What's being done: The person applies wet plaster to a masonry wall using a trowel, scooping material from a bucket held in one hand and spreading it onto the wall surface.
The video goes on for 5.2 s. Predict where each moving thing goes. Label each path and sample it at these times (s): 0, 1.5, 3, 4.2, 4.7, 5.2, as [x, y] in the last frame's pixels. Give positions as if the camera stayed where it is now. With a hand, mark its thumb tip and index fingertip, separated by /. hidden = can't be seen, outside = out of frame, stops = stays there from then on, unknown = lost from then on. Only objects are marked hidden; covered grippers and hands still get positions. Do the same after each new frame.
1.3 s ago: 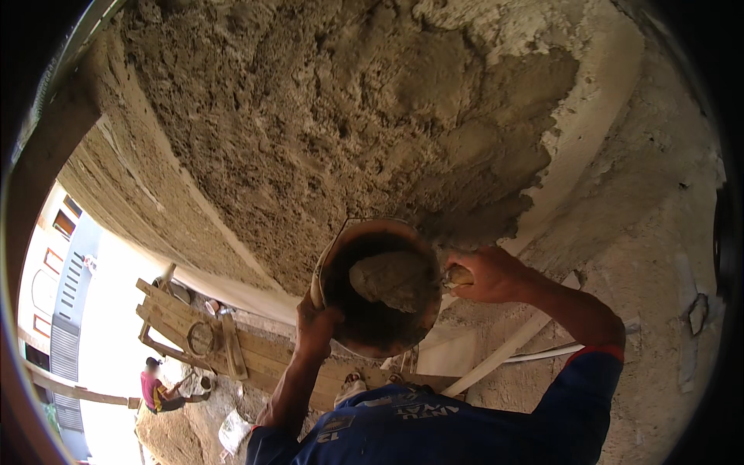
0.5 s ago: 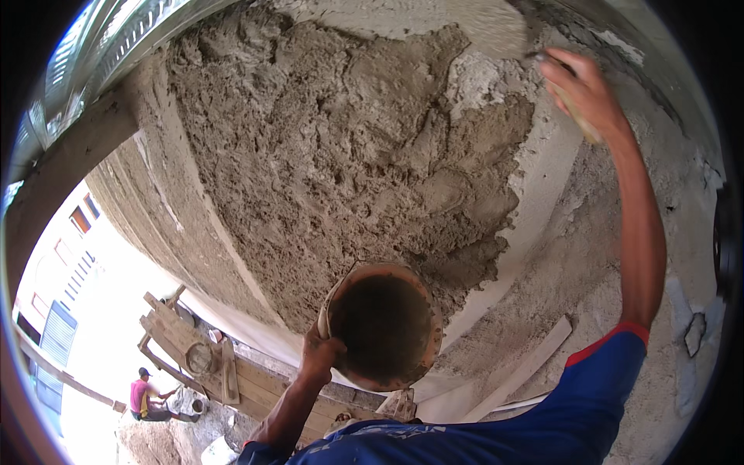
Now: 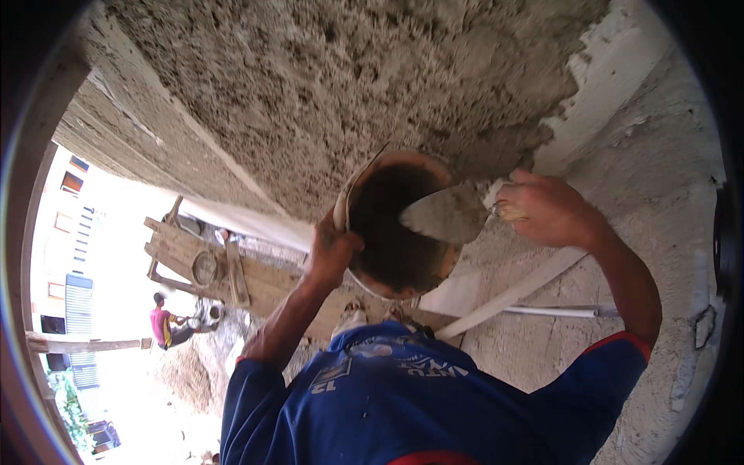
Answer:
orange plaster bucket: [399, 224] [402, 215] [395, 223] [397, 235] [377, 237] [355, 238]
trowel with wooden handle: [459, 212] [425, 211] [418, 104] hidden hidden outside
left hand: [357, 241]/[357, 210] [352, 227]/[355, 187] [352, 242]/[352, 206] [355, 251]/[358, 218] [338, 262]/[332, 234] [325, 263]/[317, 235]
right hand: [519, 215]/[506, 196] [473, 233]/[474, 207] [474, 114]/[475, 88] unknown

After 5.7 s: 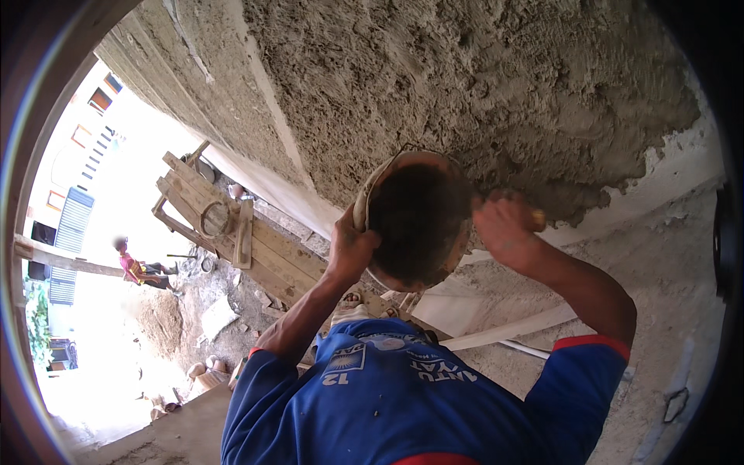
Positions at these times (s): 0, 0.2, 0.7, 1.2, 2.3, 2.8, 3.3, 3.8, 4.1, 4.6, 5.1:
orange plaster bucket: [413, 221] [412, 210] [415, 212] [408, 214] [393, 195] [420, 211] [431, 206] [406, 208] [385, 201] [362, 193] [368, 185]
trowel with wooden handle: [463, 207] [437, 208] [451, 220] [416, 245] hidden hidden [467, 198] [464, 196] [415, 189] [391, 182] [423, 164]
left hand: [373, 239]/[373, 207] [373, 225]/[373, 197] [379, 223]/[378, 190] [382, 230]/[373, 197] [347, 227]/[340, 188] [374, 231]/[371, 193] [388, 222]/[386, 190] [366, 228]/[365, 195] [358, 230]/[352, 198] [337, 220]/[325, 190] [330, 212]/[323, 181]
right hand: [487, 225]/[482, 214] [455, 223]/[451, 203] [475, 229]/[475, 216] [421, 257]/[423, 245] unknown

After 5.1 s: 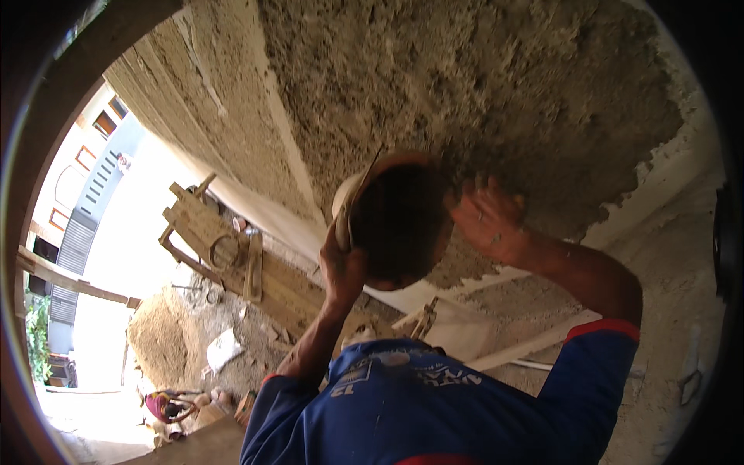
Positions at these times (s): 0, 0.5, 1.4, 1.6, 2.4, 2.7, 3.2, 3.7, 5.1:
orange plaster bucket: [394, 220] [403, 223] [371, 196] [351, 190] [373, 194] [382, 207] [372, 209] [386, 214] [361, 219]
trowel with wooden handle: [442, 198] [428, 244] [391, 108] outside outside outside outside hidden [400, 233]
left hand: [361, 246]/[351, 217] [374, 245]/[365, 213] [333, 227]/[320, 192] [315, 233]/[298, 201] [340, 233]/[330, 202] [345, 240]/[334, 210] [341, 240]/[328, 214] [352, 242]/[343, 211] [329, 253]/[318, 226]
right hand: [464, 220]/[458, 201] [435, 262]/[435, 253] [494, 129]/[493, 89] outside [567, 9]/outside outside outside unknown

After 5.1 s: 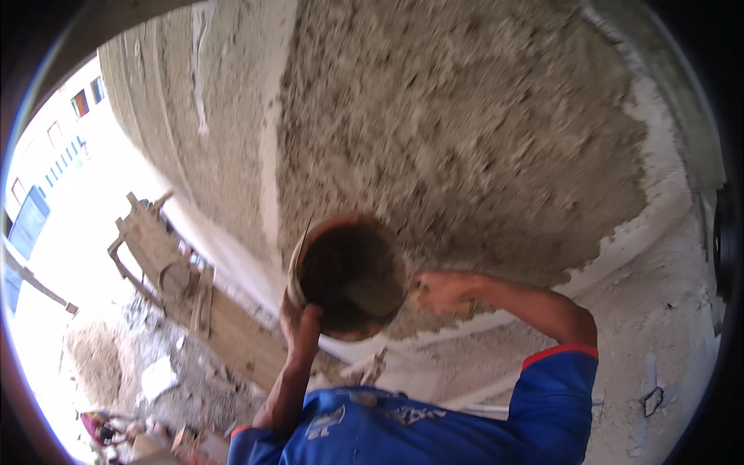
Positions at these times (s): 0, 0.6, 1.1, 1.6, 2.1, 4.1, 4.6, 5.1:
orange plaster bucket: [349, 277] [372, 274] [385, 287] [391, 299] [398, 297] [463, 301] [471, 284] [463, 290]
trowel with wooden handle: [386, 293] [372, 283] [405, 303] [415, 317] [406, 298] [554, 272] [647, 146] [581, 233]
left hand: [315, 309]/[302, 279] [335, 307]/[327, 278] [354, 307]/[345, 284] [360, 317]/[351, 292] [369, 319]/[363, 294] [435, 313]/[424, 276] [434, 315]/[422, 274] [429, 318]/[420, 284]
right hand: [420, 305]/[411, 290] [397, 307]/[386, 289] [421, 318]/[408, 303] [432, 327]/[422, 314] [434, 319]/[423, 298] [589, 306]/[593, 279] [663, 199]/[652, 178] [602, 268]/[600, 249]

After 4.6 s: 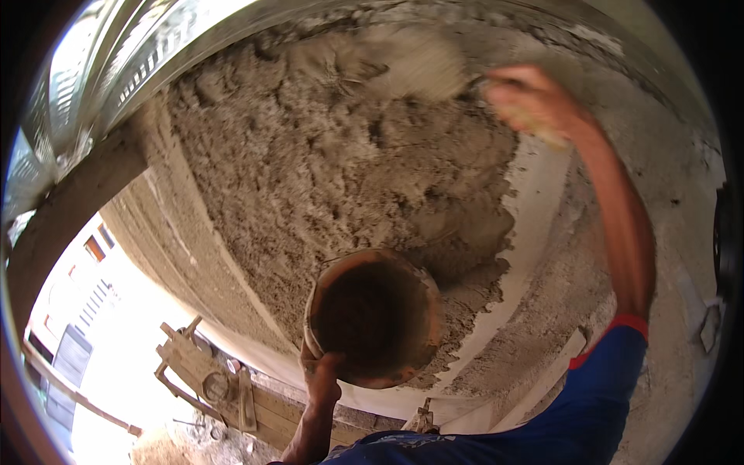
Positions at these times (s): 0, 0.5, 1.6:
orange plaster bucket: [374, 319] [379, 326] [307, 322]
trowel with wooden handle: [432, 70] [459, 214] [322, 335]
left hand: [337, 355]/[323, 325] [344, 360]/[336, 333] [283, 355]/[276, 334]
right hand: [499, 97]/[487, 90] [501, 235]/[503, 213] [355, 352]/[335, 338]

